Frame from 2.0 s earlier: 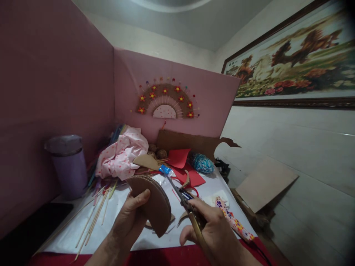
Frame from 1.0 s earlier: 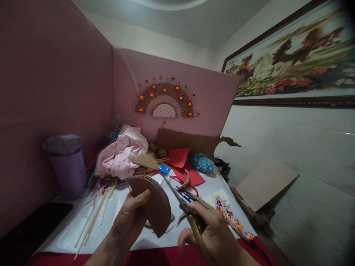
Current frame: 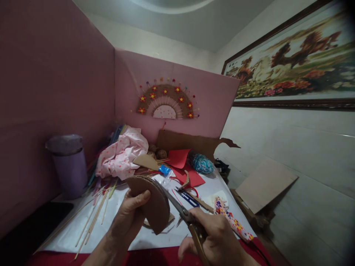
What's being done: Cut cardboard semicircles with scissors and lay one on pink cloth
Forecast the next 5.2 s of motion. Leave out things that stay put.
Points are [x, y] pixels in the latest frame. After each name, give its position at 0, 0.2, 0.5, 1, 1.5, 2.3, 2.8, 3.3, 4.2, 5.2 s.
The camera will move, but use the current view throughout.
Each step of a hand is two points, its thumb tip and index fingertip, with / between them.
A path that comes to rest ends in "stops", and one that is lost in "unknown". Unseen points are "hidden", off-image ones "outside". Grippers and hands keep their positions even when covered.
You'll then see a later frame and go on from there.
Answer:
large metal scissors: [186, 215] [190, 207] [184, 213] [183, 216] [181, 217] [181, 218] [182, 220] [181, 215] [183, 219] [189, 215]
left hand: [151, 190]/[149, 183] [150, 188]/[147, 181] [145, 186]/[142, 181] [143, 185]/[141, 177] [141, 185]/[141, 177] [143, 188]/[143, 176] [143, 188]/[143, 177] [144, 187]/[143, 176] [146, 188]/[143, 180] [149, 188]/[146, 182]
right hand: [174, 244]/[191, 233] [179, 232]/[189, 225] [177, 241]/[186, 228] [173, 245]/[186, 226] [168, 248]/[185, 231] [173, 244]/[186, 233] [175, 240]/[184, 230] [167, 246]/[184, 222] [175, 245]/[185, 228] [183, 241]/[192, 231]

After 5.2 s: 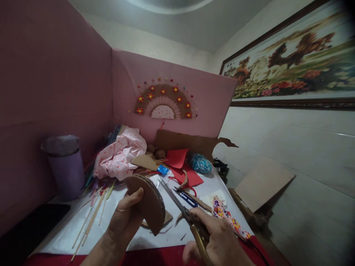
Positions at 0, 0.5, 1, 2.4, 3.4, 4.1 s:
large metal scissors: [186, 214] [186, 218] [188, 215] hidden [181, 188] [211, 180]
brown cardboard semicircle: [149, 202] [150, 205] [151, 204] [145, 195] [136, 189] [137, 191]
left hand: [146, 189]/[144, 182] [149, 193]/[147, 177] [148, 190]/[145, 183] [140, 182]/[137, 177] [133, 178]/[130, 174] [134, 179]/[132, 175]
right hand: [181, 241]/[190, 231] [182, 243]/[188, 226] [180, 240]/[189, 228] [159, 199]/[162, 189] [185, 203]/[185, 188] [222, 186]/[212, 181]

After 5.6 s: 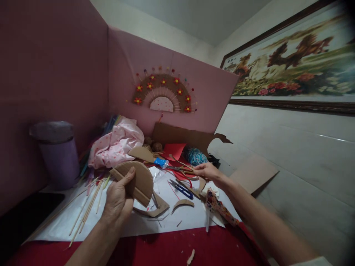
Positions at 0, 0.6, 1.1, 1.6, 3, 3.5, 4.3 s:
brown cardboard semicircle: [138, 181] [137, 180] [128, 176] [119, 173] [128, 176] stops
curved cardboard strip: [183, 203] [183, 203] [175, 206] hidden hidden hidden hidden
large angular cardboard offcut: [160, 207] [160, 207] [159, 207] [167, 208] hidden hidden hidden
left hand: [134, 170]/[132, 167] [135, 170]/[133, 164] [126, 166]/[122, 162] [115, 163]/[108, 159] [126, 166]/[121, 162] stops
right hand: [193, 171]/[192, 174] [190, 189]/[188, 185] [185, 208]/[181, 205] [158, 191]/[165, 192] [236, 179]/[235, 181] [190, 189]/[188, 192] [201, 179]/[198, 180]

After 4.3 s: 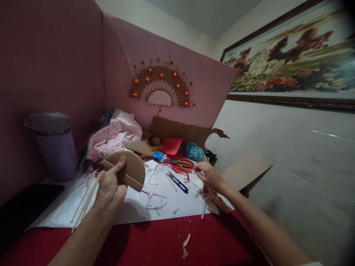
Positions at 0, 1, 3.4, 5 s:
brown cardboard semicircle: [129, 169] [126, 169] [160, 172] [180, 162]
left hand: [126, 160]/[122, 155] [125, 157]/[119, 155] [165, 148]/[167, 146] [159, 143]/[158, 140]
right hand: [198, 171]/[195, 172] [228, 237]/[223, 239] [166, 170]/[166, 170] [187, 166]/[187, 168]

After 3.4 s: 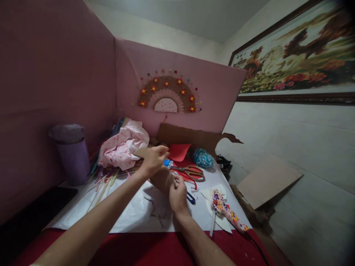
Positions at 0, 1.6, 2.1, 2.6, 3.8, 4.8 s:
brown cardboard semicircle: [165, 179] [186, 169] [182, 170] hidden hidden [174, 177]
small tan cardboard semicircle: [141, 152] [141, 152] [141, 152] [152, 154] hidden hidden
pink patterned cloth: [123, 146] [123, 146] [123, 146] [123, 146] [123, 146] [127, 154]
left hand: [170, 154]/[172, 153] [166, 149]/[164, 146] [165, 159]/[164, 155] [148, 156]/[151, 156] [167, 146]/[170, 141] [125, 173]/[134, 163]
right hand: [170, 178]/[171, 177] [193, 173]/[194, 176] [189, 174]/[191, 176] unknown

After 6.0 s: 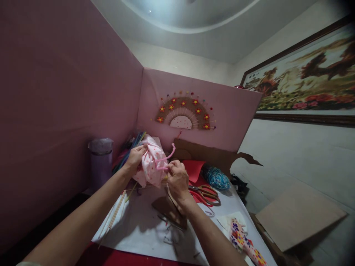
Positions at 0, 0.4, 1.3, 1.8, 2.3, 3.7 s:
pink patterned cloth: [151, 162] [146, 163] [149, 172] [167, 177] [172, 177] [157, 205]
pink pipe cleaner: [169, 156] [213, 159] hidden hidden hidden hidden
left hand: [150, 144]/[150, 150] [139, 147]/[140, 154] [134, 154]/[139, 159] [147, 165]/[146, 167] [143, 170]/[144, 171] [143, 223]/[141, 211]
right hand: [168, 170]/[164, 169] [206, 162]/[202, 167] [158, 169]/[154, 168] [195, 163]/[196, 159] [199, 152]/[196, 146] [184, 193]/[185, 196]

